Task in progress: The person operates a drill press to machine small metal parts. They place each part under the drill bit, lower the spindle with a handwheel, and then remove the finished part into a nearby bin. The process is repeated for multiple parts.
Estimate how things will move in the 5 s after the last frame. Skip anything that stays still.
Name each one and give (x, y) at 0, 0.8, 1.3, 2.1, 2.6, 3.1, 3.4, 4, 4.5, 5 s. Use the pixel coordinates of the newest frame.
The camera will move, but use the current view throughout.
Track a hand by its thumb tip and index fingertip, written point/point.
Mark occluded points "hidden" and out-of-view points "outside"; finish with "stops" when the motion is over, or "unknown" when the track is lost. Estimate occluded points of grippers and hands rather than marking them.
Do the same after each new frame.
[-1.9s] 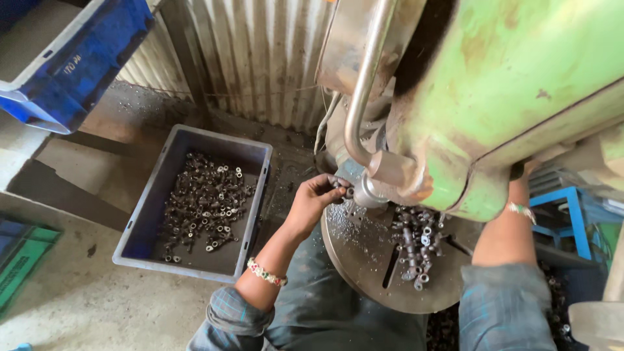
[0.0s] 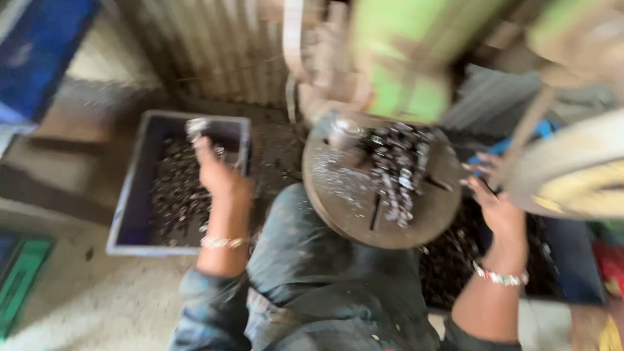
steel drill press feed lever: (522, 135) (465, 120) (465, 122) (515, 132) (515, 115) (510, 99) (520, 127) (520, 129) (524, 125) (528, 120)
small dark metal rocker part: hidden hidden hidden (320, 146) (327, 143) (324, 140) (311, 135) (325, 143) (332, 134) hidden
left hand: (202, 140)/(215, 137) (389, 213)/(391, 195) (378, 201)/(383, 191) (312, 149)/(313, 144) (326, 142)/(329, 139) (322, 137)/(325, 132) (307, 127)/(306, 138) (328, 134)/(328, 144) (339, 127)/(337, 137) (320, 167)/(319, 166)
right hand: (474, 180)/(490, 158) (447, 159)/(467, 145) (447, 158)/(460, 150) (467, 160)/(480, 156) (477, 120)/(480, 110) (477, 95)/(478, 91) (478, 159)/(479, 155) (479, 149)/(476, 146) (469, 74)/(470, 69) (473, 155)/(494, 145)

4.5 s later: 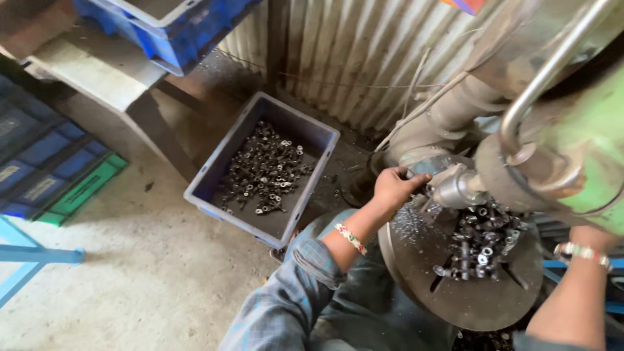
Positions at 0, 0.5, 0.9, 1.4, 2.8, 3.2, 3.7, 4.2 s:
small dark metal rocker part: hidden hidden hidden (382, 190) (412, 186) (393, 177) (404, 182) (412, 194)
left hand: (428, 178)/(421, 187) (398, 209)/(397, 207) (448, 276)/(447, 261) (386, 187)/(386, 184) (415, 185)/(416, 185) (399, 171)/(391, 181) (410, 173)/(399, 183) (419, 188)/(415, 198)
right hand: (591, 181)/(595, 178) (563, 266)/(595, 267) (555, 264)/(587, 263) (558, 264)/(590, 269) (600, 161)/(605, 159) (578, 273)/(579, 269) (574, 275)/(571, 269) (576, 253)/(591, 248)

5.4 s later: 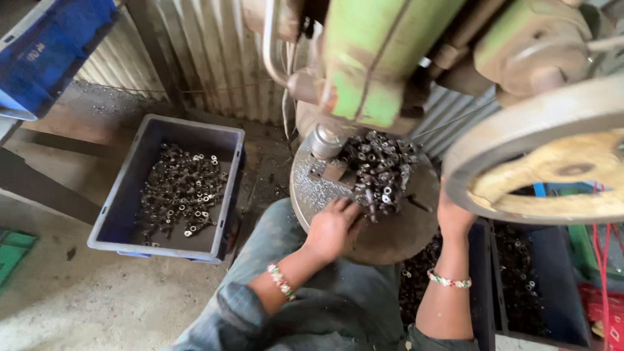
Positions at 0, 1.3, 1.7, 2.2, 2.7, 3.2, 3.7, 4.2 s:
steel drill press feed lever: hidden (490, 156) (499, 146) (507, 154) (501, 145) (494, 135) (478, 193) (477, 171)
small dark metal rocker part: hidden hidden (295, 172) (310, 155) (318, 160) (312, 150) (303, 146) (285, 163)
left hand: (357, 220)/(356, 211) (389, 210)/(388, 201) (297, 167)/(295, 163) (313, 155)/(313, 151) (320, 158)/(322, 155) (314, 146)/(316, 144) (307, 134)/(311, 130) (283, 143)/(282, 144)
right hand: (445, 177)/(461, 170) (452, 171)/(464, 168) (453, 173)/(465, 170) (458, 176)/(471, 173) (453, 106)/(463, 98) (454, 138)/(455, 141) (459, 188)/(459, 184) (453, 185)/(455, 181)

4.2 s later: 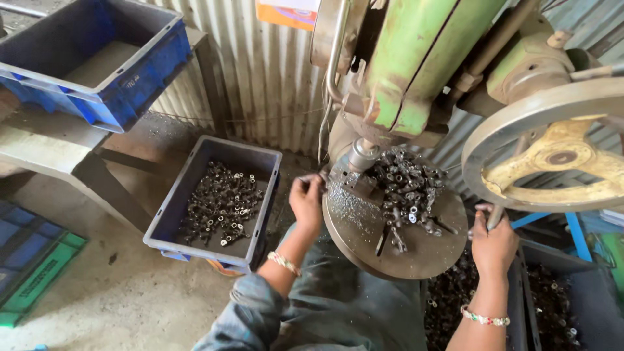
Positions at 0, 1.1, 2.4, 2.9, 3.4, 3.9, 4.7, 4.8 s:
steel drill press feed lever: (502, 200) (499, 230) (523, 231) (503, 209) (522, 182) (492, 210) (523, 187) (524, 186)
small dark metal rocker part: (320, 182) (333, 176) (342, 179) (290, 157) hidden hidden hidden hidden
small dark metal rocker part: hidden hidden hidden hidden hidden (385, 235) (343, 182) (346, 180)
left hand: (320, 165)/(319, 165) (337, 167)/(335, 172) (342, 169)/(340, 174) (280, 149)/(285, 157) (350, 220)/(352, 215) (385, 249)/(381, 240) (347, 176)/(351, 180) (345, 175)/(351, 182)
right hand: (479, 212)/(480, 209) (485, 219)/(485, 215) (489, 226)/(490, 219) (481, 205)/(490, 208) (477, 207)/(489, 207) (472, 201)/(484, 201) (480, 203)/(493, 201) (482, 199)/(495, 196)

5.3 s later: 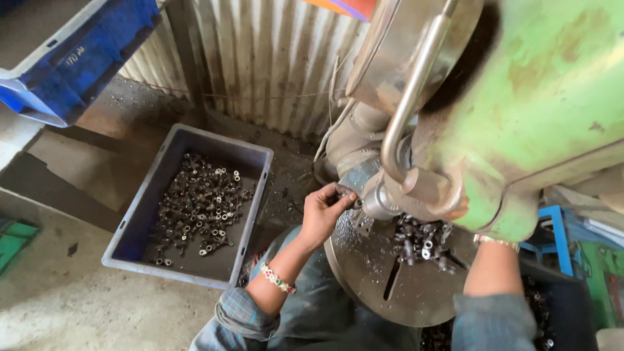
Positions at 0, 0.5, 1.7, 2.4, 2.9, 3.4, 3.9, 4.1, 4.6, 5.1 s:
steel drill press feed lever: (553, 224) (556, 227) (551, 200) (557, 226) (520, 234) (526, 230) (545, 213) (543, 215) (545, 219) (550, 205)
small dark metal rocker part: (348, 200) (326, 186) (346, 198) (230, 168) hidden hidden hidden hidden hidden hidden
small dark metal rocker part: hidden hidden hidden hidden hidden hidden (322, 204) (342, 195) (346, 193) (349, 197)
left hand: (352, 196)/(353, 197) (331, 177)/(326, 191) (353, 190)/(351, 201) (251, 180)/(267, 186) (397, 260)/(398, 242) (392, 271)/(392, 262) (322, 193)/(324, 187) (344, 202)/(341, 188) (351, 198)/(348, 190) (352, 195)/(350, 198)
right hand: (504, 143)/(509, 142) (501, 233)/(507, 233) (503, 177)/(508, 181) (497, 239)/(508, 240) (484, 226)/(496, 228) (492, 229)/(498, 231) (490, 227)/(500, 230) (490, 227)/(501, 230) (491, 232)/(501, 234) (502, 188)/(514, 189)

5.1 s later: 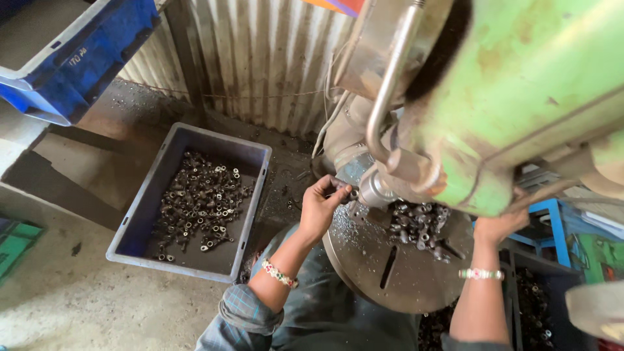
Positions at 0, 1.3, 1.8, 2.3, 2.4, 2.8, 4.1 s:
steel drill press feed lever: (541, 194) (536, 208) (539, 204) (523, 204) (520, 205) (540, 199) (539, 206)
small dark metal rocker part: (345, 190) (335, 182) (343, 191) (350, 186) (343, 187) (284, 174) hidden
left hand: (349, 188)/(346, 191) (337, 165)/(332, 181) (349, 181)/(340, 188) (352, 176)/(346, 186) (342, 176)/(338, 183) (262, 167)/(268, 182) (335, 208)/(332, 195)
right hand: (495, 179)/(506, 179) (485, 227)/(496, 228) (498, 194)/(499, 201) (492, 142)/(497, 153) (487, 182)/(493, 192) (480, 235)/(498, 229) (485, 226)/(493, 232)

